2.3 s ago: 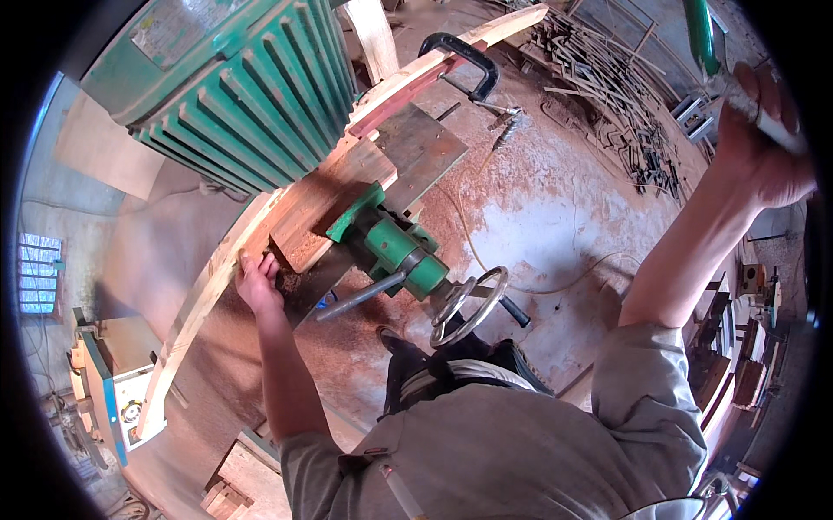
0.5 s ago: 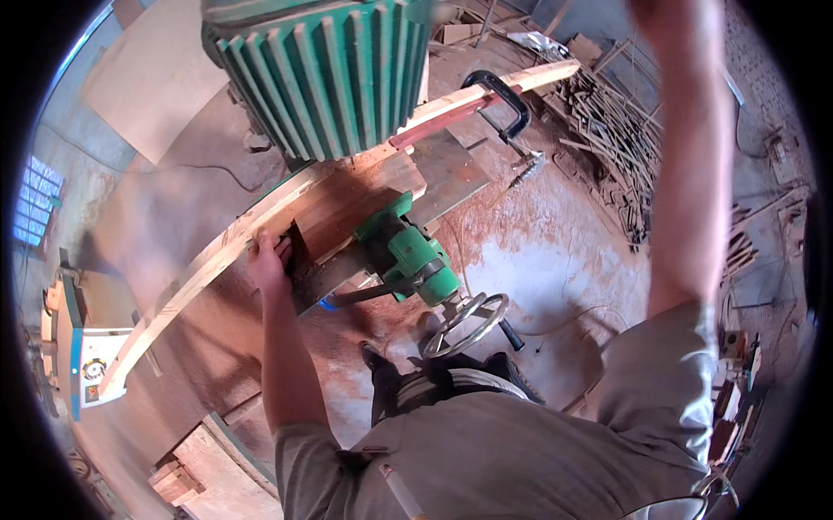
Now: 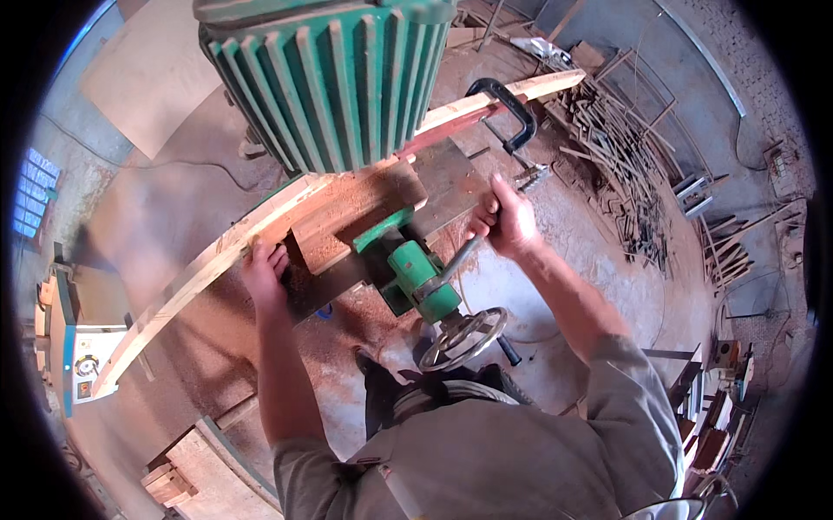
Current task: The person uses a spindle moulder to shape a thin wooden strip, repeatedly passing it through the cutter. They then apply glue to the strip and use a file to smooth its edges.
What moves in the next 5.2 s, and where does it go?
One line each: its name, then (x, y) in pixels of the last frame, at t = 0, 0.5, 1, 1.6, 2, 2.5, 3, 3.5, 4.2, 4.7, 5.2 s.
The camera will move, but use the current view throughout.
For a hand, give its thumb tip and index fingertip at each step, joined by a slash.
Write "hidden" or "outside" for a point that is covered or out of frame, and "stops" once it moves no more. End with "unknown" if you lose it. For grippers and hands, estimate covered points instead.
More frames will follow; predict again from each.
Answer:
short wooden strip: (307, 205) (224, 269) (217, 408) (216, 473) (192, 505) (175, 496) (182, 495) (182, 495) hidden hidden hidden
short wooden strip: hidden hidden hidden outside outside outside outside outside (205, 454) (259, 341) (263, 242)
left hand: (260, 241)/(264, 241) (168, 312)/(172, 306) (163, 424)/(164, 418) (236, 468)/(233, 461) (198, 505)/(202, 505) (179, 488)/(187, 491) outside outside (198, 465)/(195, 456) (181, 378)/(188, 367) (192, 286)/(201, 275)
right hand: (475, 201)/(463, 219) (522, 234)/(512, 235) (298, 399)/(281, 376) (287, 438)/(268, 420) (326, 384)/(331, 382) (323, 394)/(331, 392) (296, 387)/(302, 385) (280, 389)/(289, 384) (276, 438)/(255, 416) (317, 325)/(314, 307) (461, 263)/(451, 268)

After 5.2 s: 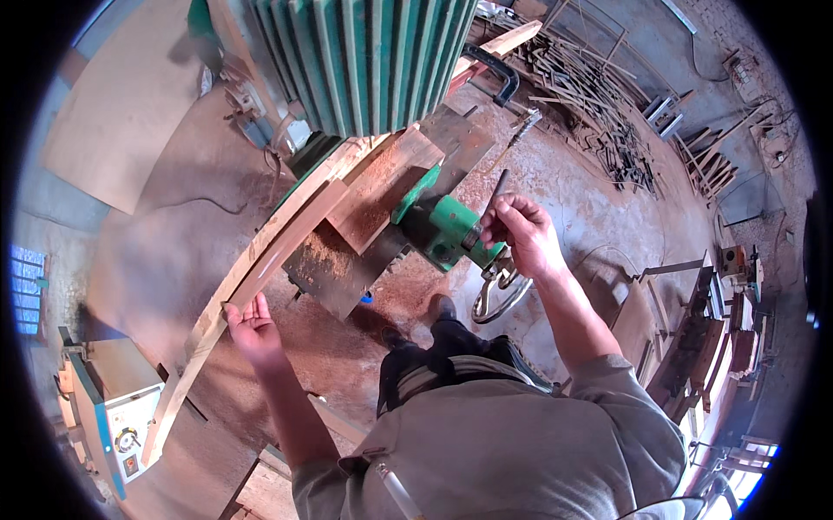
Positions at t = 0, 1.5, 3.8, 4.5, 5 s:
short wooden strip: (286, 243) (320, 194) (316, 199) stops
curved green feed lever with pale grip: hidden hidden (685, 43) (641, 108) (659, 95)
left hand: (225, 307)/(231, 294) (280, 241)/(282, 242) (286, 234)/(289, 242) (282, 236)/(284, 244) (267, 248)/(285, 234)
right hand: (503, 201)/(494, 209) (522, 183)/(514, 186) unknown

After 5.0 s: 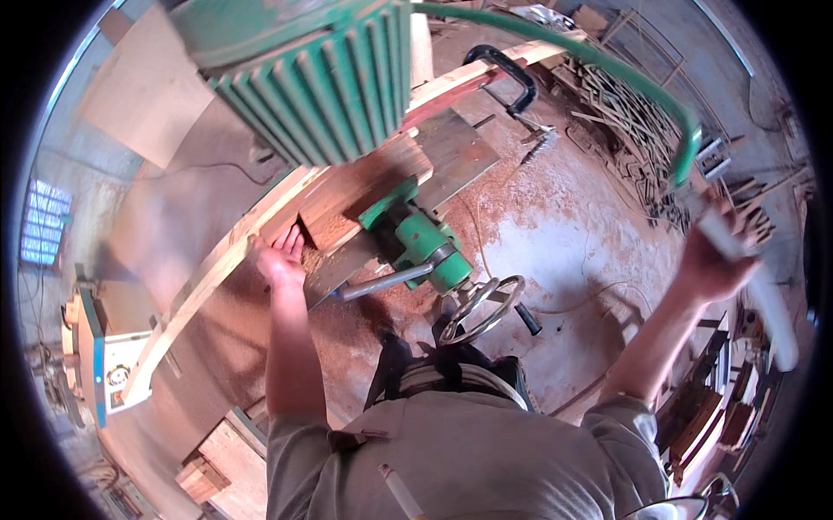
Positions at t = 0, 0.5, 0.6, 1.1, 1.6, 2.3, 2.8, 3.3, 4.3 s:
short wooden strip: (303, 199) (301, 205) (293, 214) (305, 197) (275, 232) (252, 258) (259, 251) (262, 246) (262, 241)
metal clamp lever: (384, 282) (384, 282) (384, 282) (449, 242) (477, 222) stops
left hand: (251, 238)/(272, 226) (253, 240)/(276, 228) (248, 254)/(271, 240) (262, 239)/(271, 235) (219, 279)/(229, 274) (198, 316)/(208, 312) (203, 310)/(213, 312) (204, 304)/(217, 309) (202, 292)/(215, 290)

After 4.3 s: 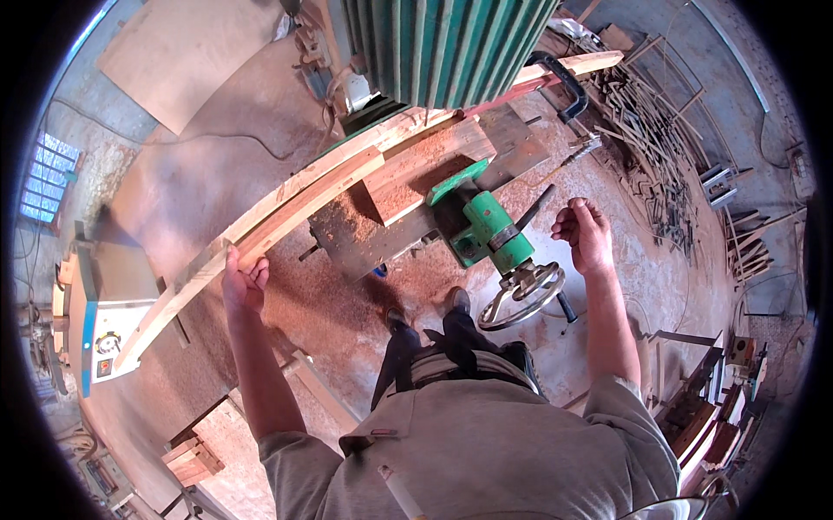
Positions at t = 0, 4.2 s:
short wooden strip: (307, 201) (358, 171)
left hand: (232, 247)/(246, 247) (320, 194)/(323, 202)

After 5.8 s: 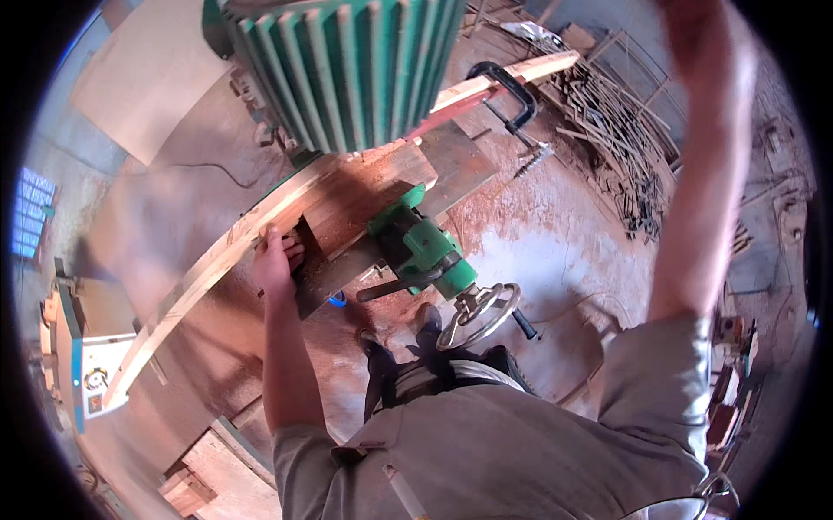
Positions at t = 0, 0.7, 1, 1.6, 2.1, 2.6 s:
short wooden strip: (312, 195) (310, 201) (264, 238) (232, 265) (276, 258) (267, 234)
metal clamp lever: (394, 286) (482, 234) stops
left hand: (274, 227)/(281, 233) (269, 229)/(278, 229) (201, 286)/(207, 281) (151, 297)/(137, 273) (219, 331)/(224, 320) (201, 286)/(208, 279)

